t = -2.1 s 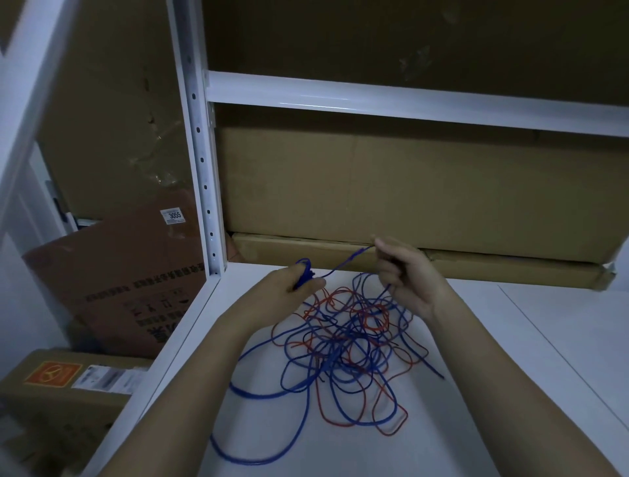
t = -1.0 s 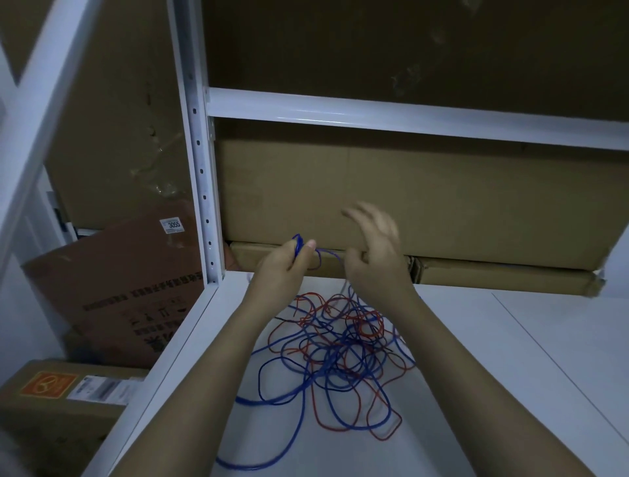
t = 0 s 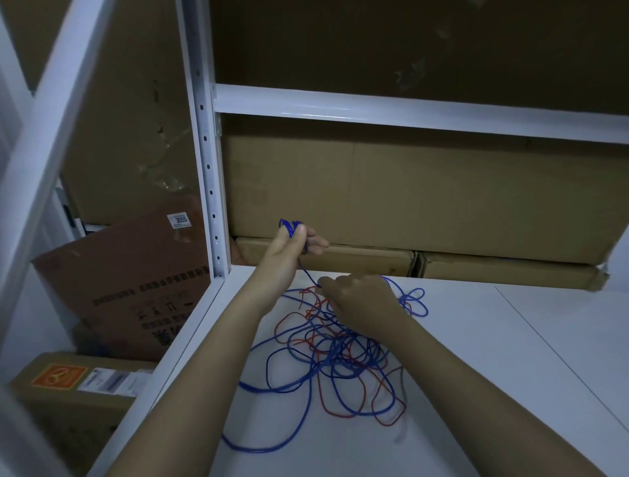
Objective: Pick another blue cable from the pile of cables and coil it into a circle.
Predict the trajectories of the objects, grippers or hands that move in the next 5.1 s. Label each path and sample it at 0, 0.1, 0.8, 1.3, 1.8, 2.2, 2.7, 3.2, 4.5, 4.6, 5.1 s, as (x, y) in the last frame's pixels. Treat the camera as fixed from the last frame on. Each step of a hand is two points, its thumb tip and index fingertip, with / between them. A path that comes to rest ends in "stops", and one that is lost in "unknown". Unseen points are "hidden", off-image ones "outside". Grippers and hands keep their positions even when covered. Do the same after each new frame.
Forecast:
thin blue cable: (292, 230) (292, 235) (308, 240) (328, 283) (335, 266) (337, 259) (336, 271) (336, 256) (330, 251) (333, 251) (339, 259)
left hand: (300, 224)/(315, 236) (306, 232)/(319, 244) (304, 228)/(327, 247) (329, 260)/(325, 297) (330, 247)/(347, 270) (328, 244)/(335, 256) (346, 261)/(347, 272) (327, 240)/(326, 259) (322, 245)/(334, 251) (325, 246)/(336, 251) (330, 251)/(338, 264)
right hand: (322, 287)/(333, 296) (327, 287)/(328, 288) (326, 300)/(315, 293) (346, 257)/(338, 260) (343, 257)/(334, 276) (342, 252)/(332, 265) (341, 262)/(337, 278) (357, 241)/(346, 271) (346, 261)/(342, 246) (347, 262)/(343, 249) (351, 270)/(348, 257)

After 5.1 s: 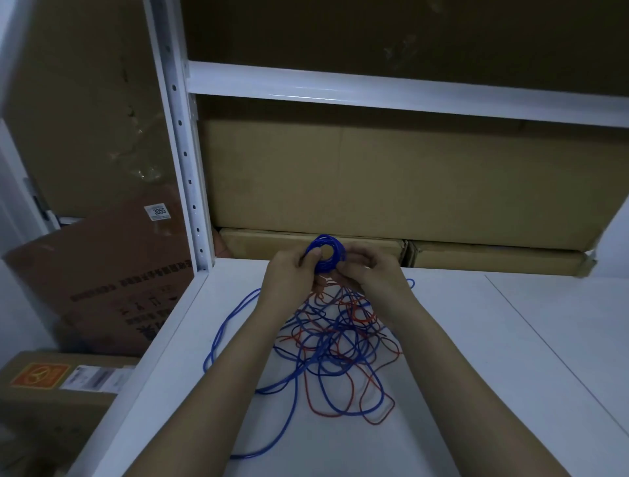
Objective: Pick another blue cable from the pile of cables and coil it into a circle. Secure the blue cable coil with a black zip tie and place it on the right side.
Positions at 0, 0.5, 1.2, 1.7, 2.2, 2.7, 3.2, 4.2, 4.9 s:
thin blue cable: (325, 253) (411, 290) outside outside outside outside outside outside outside
left hand: (315, 245)/(324, 258) (410, 284)/(404, 305) outside outside outside outside outside outside outside
right hand: (337, 264)/(334, 251) (418, 286)/(407, 279) outside outside outside outside outside outside outside

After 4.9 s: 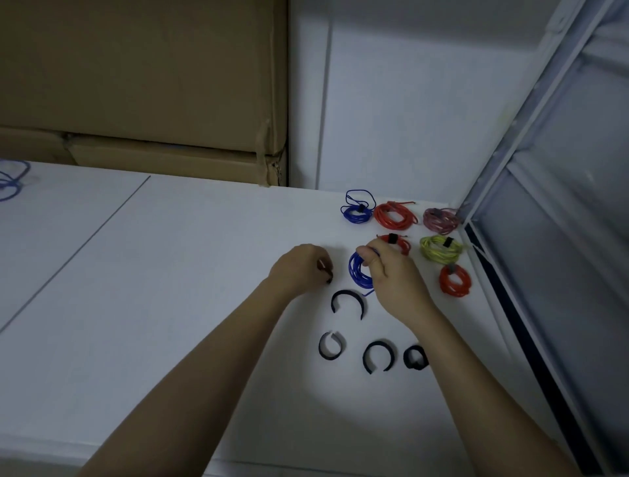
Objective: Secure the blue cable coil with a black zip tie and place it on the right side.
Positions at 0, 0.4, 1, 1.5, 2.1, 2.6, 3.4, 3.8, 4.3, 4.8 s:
thin blue cable: (362, 270) (356, 261) (345, 256) (329, 254) (325, 241) (329, 221) (327, 233) (319, 239) (325, 229) (322, 215)
black strap tie: (326, 272) (332, 270) (319, 267) (306, 256) (305, 229) (314, 212) (314, 204) (316, 217) (334, 198) (329, 191)
left hand: (325, 275)/(328, 268) (326, 257)/(332, 259) (328, 251)/(344, 251) (319, 240)/(341, 247) (301, 237)/(332, 225) (329, 224)/(337, 200) (319, 210)/(333, 193) (313, 216)/(335, 207) (324, 215)/(333, 179) (314, 195)/(325, 175)
right hand: (362, 248)/(359, 259) (359, 238)/(352, 248) (348, 229)/(339, 244) (334, 223)/(321, 237) (336, 209)/(324, 217) (348, 199)/(329, 199) (328, 205)/(327, 204) (324, 220)/(314, 193) (347, 179)/(341, 182) (345, 197)/(334, 186)

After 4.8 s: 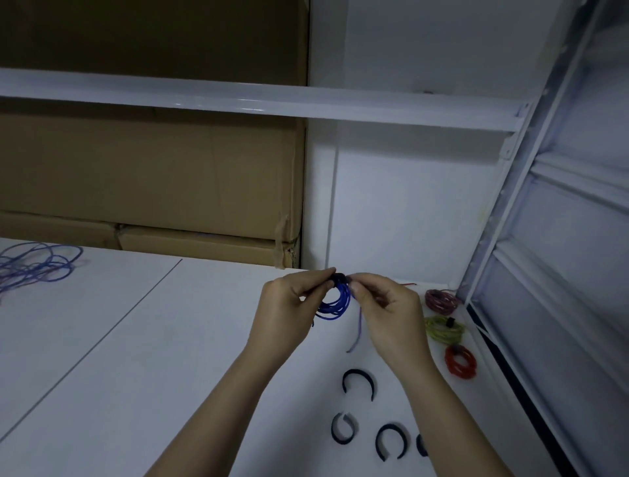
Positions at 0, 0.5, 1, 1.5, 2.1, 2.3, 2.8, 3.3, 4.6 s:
thin blue cable: (334, 298) (335, 286) (333, 276) (336, 274) (337, 275) (336, 276) (334, 281) (339, 283) (344, 304)
black strap tie: (339, 279) (331, 265) (325, 258) (333, 255) (334, 256) (335, 256) (329, 261) (327, 266) (330, 293)
left hand: (327, 282)/(336, 266) (326, 271)/(331, 258) (323, 264)/(327, 252) (326, 260)/(333, 245) (326, 260)/(337, 249) (328, 260)/(339, 249) (324, 267)/(330, 259) (327, 272)/(329, 265) (325, 295)/(343, 292)
right hand: (352, 283)/(343, 275) (353, 290)/(349, 286) (345, 281)/(342, 275) (337, 266)/(338, 246) (326, 293)/(340, 271) (336, 289)/(338, 274) (329, 297)/(326, 288) (331, 280)/(369, 263) (347, 300)/(365, 273)

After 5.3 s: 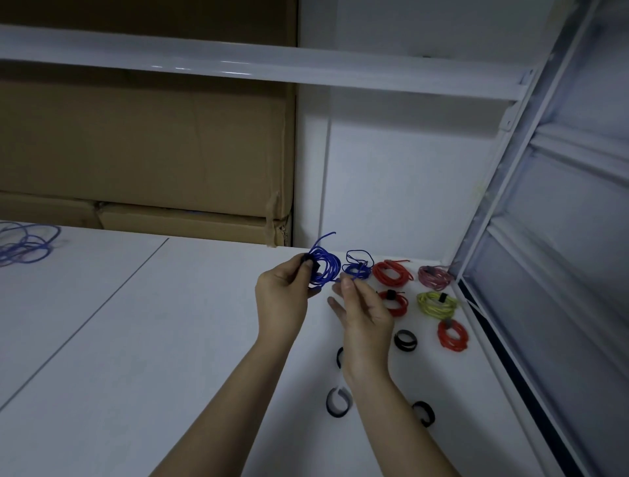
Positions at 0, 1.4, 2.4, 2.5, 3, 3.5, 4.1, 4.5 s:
thin blue cable: (322, 267) (321, 280) (358, 288) (357, 287) (358, 279) (337, 290) (323, 301) (324, 302)
black strap tie: (310, 263) (309, 271) (304, 337) (299, 340) (286, 336) (274, 333) stops
left hand: (306, 264)/(319, 258) (310, 271)/(321, 263) (297, 331)/(286, 338) (297, 332)/(288, 335) (328, 328)/(324, 298) (307, 262)/(297, 243) (319, 270)/(325, 280) (330, 278)/(338, 276)
right hand: (345, 281)/(341, 275) (334, 269)/(323, 262) (370, 282)/(368, 269) (369, 281)/(367, 268) (370, 275)/(367, 265) (349, 279)/(344, 266) (332, 283)/(323, 279) (336, 282)/(323, 282)

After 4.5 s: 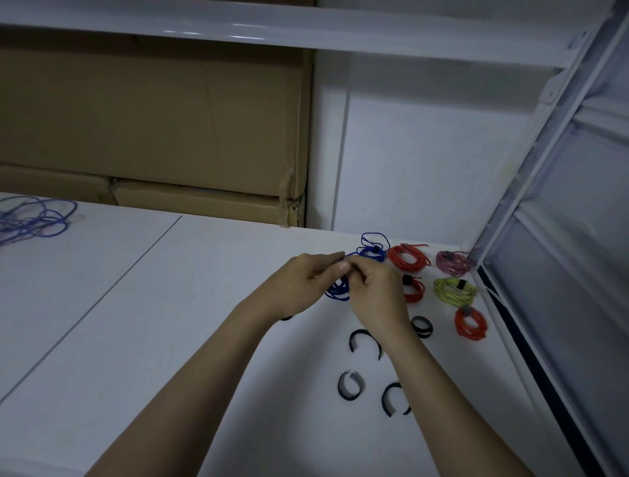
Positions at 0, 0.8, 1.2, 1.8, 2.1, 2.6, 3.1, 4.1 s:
thin blue cable: (339, 285) (325, 283) (316, 290) (302, 290) (299, 293) (314, 308) (317, 297) (316, 300)
black strap tie: (287, 318) (287, 318) (287, 318) (287, 318) (287, 318) (287, 310) (310, 278) (309, 275)
left hand: (346, 261)/(354, 259) (316, 269)/(333, 267) (314, 271)/(324, 283) (299, 273)/(316, 274) (298, 280)/(311, 273) (289, 306)/(273, 317) (307, 279)/(303, 280) (306, 277)/(310, 279)
right hand: (351, 265)/(338, 265) (328, 269)/(320, 260) (327, 277)/(323, 273) (314, 269)/(305, 289) (307, 269)/(303, 289) (316, 285)/(316, 303) (320, 272)/(319, 293) (320, 274)/(312, 290)

